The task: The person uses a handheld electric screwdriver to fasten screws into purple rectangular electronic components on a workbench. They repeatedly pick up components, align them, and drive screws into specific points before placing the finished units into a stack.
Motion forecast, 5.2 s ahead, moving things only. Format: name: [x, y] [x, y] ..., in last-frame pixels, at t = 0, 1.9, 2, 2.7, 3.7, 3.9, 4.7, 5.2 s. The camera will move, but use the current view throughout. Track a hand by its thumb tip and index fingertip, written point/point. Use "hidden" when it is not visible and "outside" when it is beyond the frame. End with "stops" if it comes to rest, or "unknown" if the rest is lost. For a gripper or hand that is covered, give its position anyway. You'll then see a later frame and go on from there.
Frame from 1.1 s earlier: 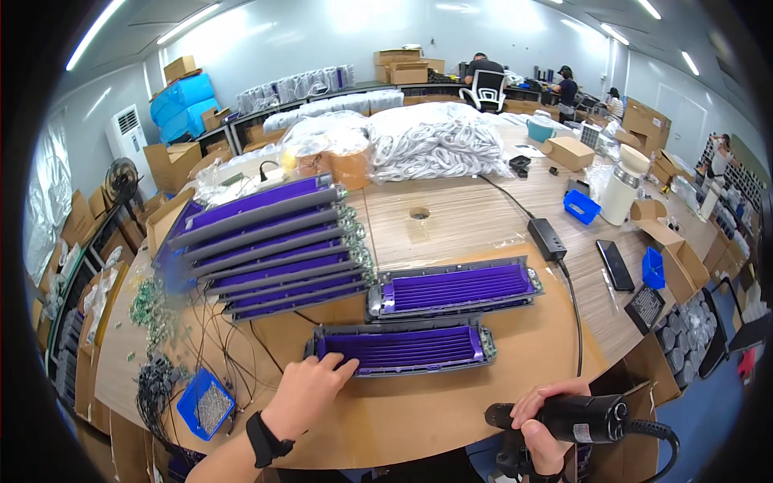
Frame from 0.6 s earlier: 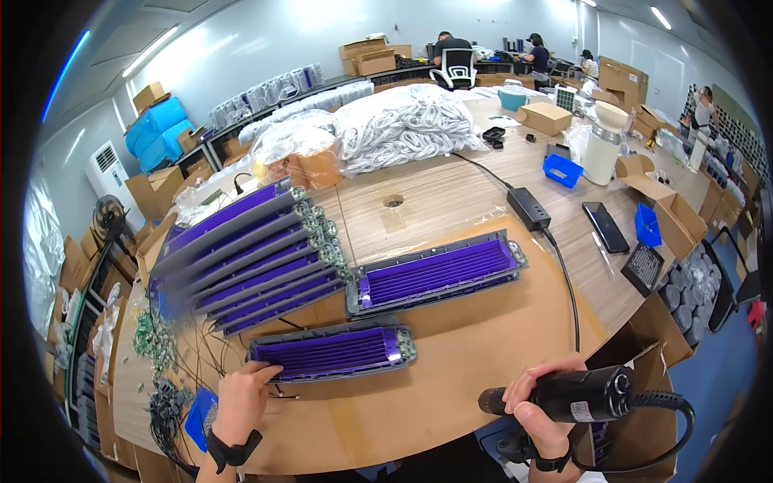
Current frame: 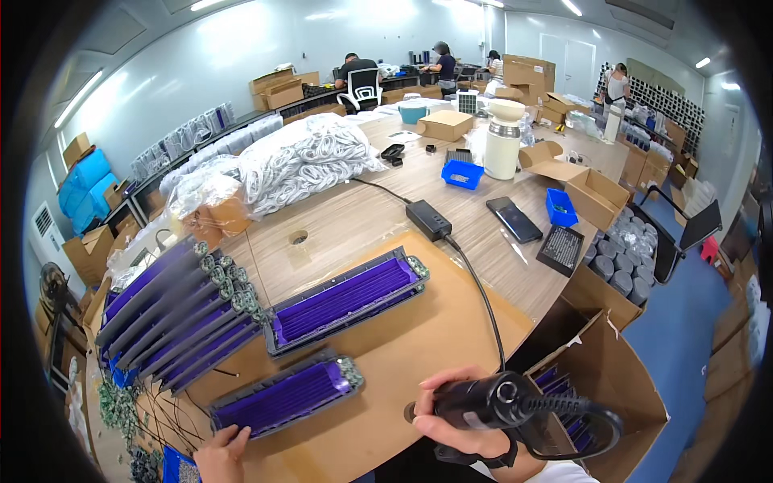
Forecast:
black electric screwdriver: [471, 405] [288, 440] [289, 440] [290, 446] [216, 454] [224, 451] [242, 468] [238, 466]
purple rectangular component with gray frame: [286, 396] outside stops
small gray end cap with black wire: hidden [136, 457] [132, 456] hidden hidden hidden hidden outside
left hand: [239, 449]/[247, 432] [144, 459]/[137, 454] [135, 456]/[129, 450] unknown
right hand: [413, 417]/[423, 377] [301, 444]/[291, 428] [301, 444]/[292, 428] [305, 447]/[286, 432] [231, 462]/[213, 442] [241, 457]/[223, 439] [255, 471]/[241, 453] [255, 471]/[242, 451]

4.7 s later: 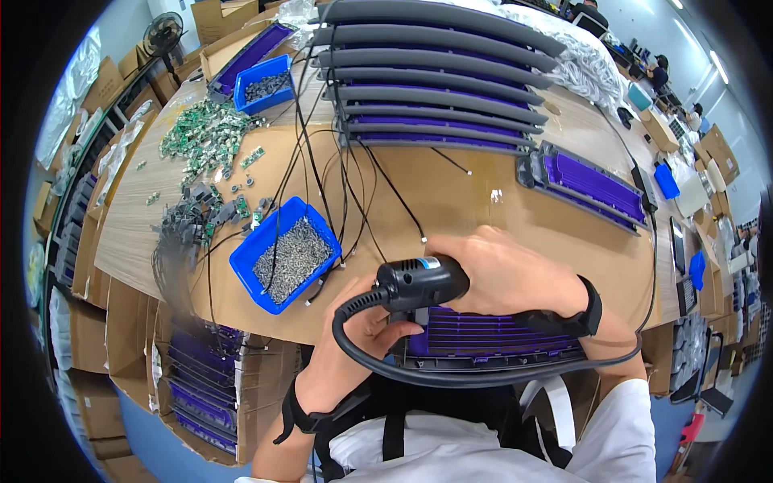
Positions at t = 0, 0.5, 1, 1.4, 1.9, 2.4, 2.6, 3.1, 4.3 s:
black electric screwdriver: [423, 281] [419, 277] [414, 281] [413, 271] [410, 268] [408, 268] [408, 267] [409, 269] [359, 288]
left hand: [413, 334]/[408, 296] [411, 327]/[409, 292] [413, 333]/[407, 298] [413, 317]/[405, 286] [379, 360]/[375, 349] [385, 363]/[378, 359] [404, 369]/[400, 370] [400, 373]/[385, 369] [368, 323]/[366, 293]
right hand: [449, 294]/[439, 262] [445, 294]/[442, 259] [441, 299]/[442, 267] [445, 288]/[434, 259] [442, 287]/[432, 255] [443, 286]/[429, 255] [445, 286]/[433, 255] [439, 289]/[434, 256] [407, 298]/[388, 275]

